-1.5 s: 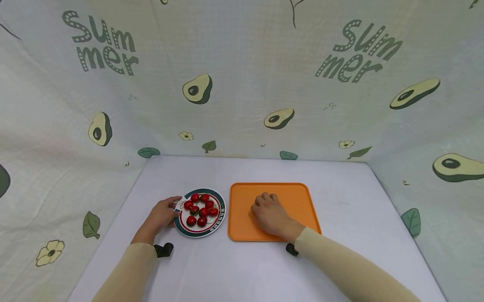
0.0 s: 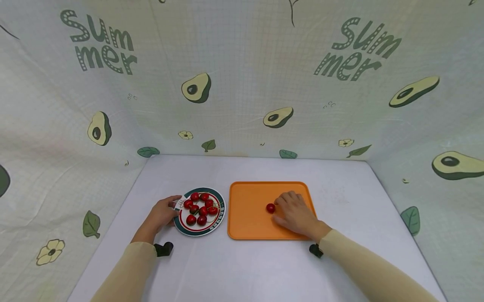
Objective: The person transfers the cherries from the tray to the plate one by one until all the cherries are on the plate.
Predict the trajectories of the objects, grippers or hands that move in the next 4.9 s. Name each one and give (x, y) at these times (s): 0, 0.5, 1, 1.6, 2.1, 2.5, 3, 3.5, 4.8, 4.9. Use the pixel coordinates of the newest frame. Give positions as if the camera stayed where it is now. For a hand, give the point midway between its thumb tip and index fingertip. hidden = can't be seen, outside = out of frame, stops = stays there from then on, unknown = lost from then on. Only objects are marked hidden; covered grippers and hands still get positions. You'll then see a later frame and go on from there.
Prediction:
red cherry: (271, 208) (269, 210) (265, 202) (248, 196) (234, 197) (227, 196) (217, 197) (211, 199) stops
right hand: (276, 213) (273, 212) (267, 203) (251, 199) (236, 198) (228, 199) (219, 200) (213, 200) stops

